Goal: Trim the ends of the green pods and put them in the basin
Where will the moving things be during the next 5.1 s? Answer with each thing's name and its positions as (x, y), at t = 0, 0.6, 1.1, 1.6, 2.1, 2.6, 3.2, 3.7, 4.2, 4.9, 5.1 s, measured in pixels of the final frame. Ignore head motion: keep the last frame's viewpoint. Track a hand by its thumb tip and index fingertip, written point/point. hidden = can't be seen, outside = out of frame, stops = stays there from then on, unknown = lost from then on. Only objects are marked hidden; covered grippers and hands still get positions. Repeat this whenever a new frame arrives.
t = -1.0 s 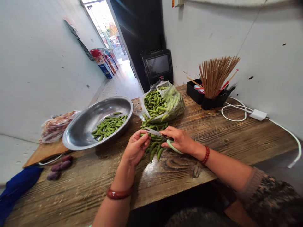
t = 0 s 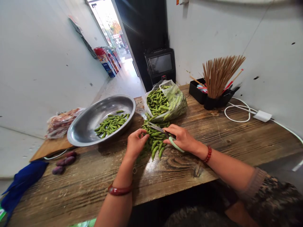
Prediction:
handful of green pods: (142, 136) (143, 137) (144, 137) (144, 137) (141, 134) (140, 137) (142, 136) (142, 139) (135, 136) (142, 136) (142, 135)
left hand: (150, 135)/(148, 134) (154, 135)/(154, 133) (154, 135)/(154, 133) (154, 135)/(155, 134) (148, 131)/(146, 131) (148, 130)/(144, 130) (152, 132)/(150, 132) (149, 131)/(146, 131) (138, 128)/(139, 128) (152, 135)/(151, 134) (151, 133)/(149, 132)
right hand: (164, 142)/(162, 132) (164, 148)/(160, 134) (164, 149)/(160, 135) (164, 148)/(160, 135) (164, 144)/(162, 132) stops

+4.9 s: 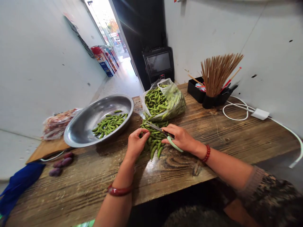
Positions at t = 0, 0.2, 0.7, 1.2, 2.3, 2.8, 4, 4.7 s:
left hand: (151, 134)/(150, 134) (149, 132)/(147, 132) (153, 135)/(154, 134) (152, 135)/(154, 135) (146, 131)/(144, 129) (152, 134)/(149, 133) (144, 131)/(145, 129) (144, 135)/(146, 133)

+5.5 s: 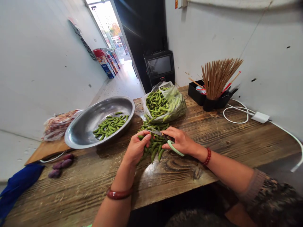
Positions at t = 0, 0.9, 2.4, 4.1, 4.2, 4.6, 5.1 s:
handful of green pods: (143, 138) (143, 139) (141, 140) (98, 115) (97, 112) hidden hidden
left hand: (153, 135)/(153, 136) (155, 138)/(156, 137) (150, 134)/(147, 133) (107, 111)/(105, 107) (110, 111)/(100, 104) (140, 147)/(139, 144) (149, 144)/(147, 144)

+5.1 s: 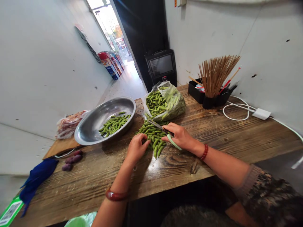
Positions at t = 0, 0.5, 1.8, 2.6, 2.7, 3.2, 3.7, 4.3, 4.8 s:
scissors with mint green handles: (163, 129) (164, 130) (162, 136) (162, 135) (163, 135) (162, 135) (163, 131) (163, 132) (162, 135)
small bunch of green pods: (144, 141) (147, 131) (149, 136) (150, 138) (151, 138) (152, 140) (149, 136) (144, 135) (146, 137)
left hand: (150, 141)/(148, 141) (151, 133)/(152, 130) (151, 135)/(153, 137) (152, 135)/(155, 140) (153, 135)/(155, 141) (153, 136)/(155, 143) (151, 135)/(152, 130) (146, 132)/(144, 129) (153, 136)/(153, 134)
right hand: (163, 140)/(161, 130) (162, 141)/(160, 129) (161, 147)/(159, 137) (162, 149)/(158, 133) (162, 149)/(158, 133) (161, 147)/(157, 134) (162, 141)/(160, 131) (162, 144)/(159, 131) (162, 146)/(158, 133)

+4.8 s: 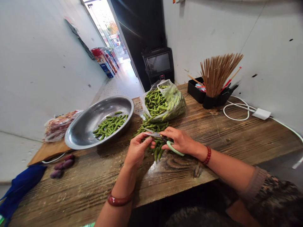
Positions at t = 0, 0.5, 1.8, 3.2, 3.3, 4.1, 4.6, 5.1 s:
small bunch of green pods: (146, 140) (146, 141) (144, 140) (143, 142) (143, 142) (150, 145) (149, 146) (136, 138)
left hand: (154, 139)/(153, 136) (154, 139)/(154, 138) (152, 138)/(152, 138) (146, 134)/(146, 133) (146, 134)/(145, 133) (153, 136)/(153, 137) (151, 135)/(152, 137) (133, 132)/(138, 128)

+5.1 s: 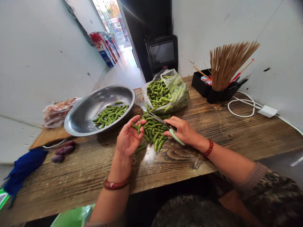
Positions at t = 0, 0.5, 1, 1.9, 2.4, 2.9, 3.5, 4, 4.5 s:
scissors with mint green handles: (165, 123) (166, 125) (166, 125) (165, 123) (163, 130) stops
small bunch of green pods: (137, 128) (127, 140) (132, 147) (144, 130) (143, 132) (144, 134) (145, 133) (145, 134) (143, 134)
left hand: (134, 122)/(139, 118) (137, 138)/(137, 140) (138, 147)/(137, 148) (152, 129)/(152, 126) (151, 129)/(153, 132) (154, 131)/(156, 133) (154, 131)/(155, 132) (152, 129)/(156, 133) (153, 131)/(155, 130)
right hand: (164, 135)/(162, 124) (164, 136)/(162, 124) (164, 136)/(162, 125) (163, 134)/(162, 123) (163, 144)/(158, 128) (163, 145)/(158, 130) (163, 145)/(159, 131) (163, 144)/(159, 129) (164, 143)/(159, 128)

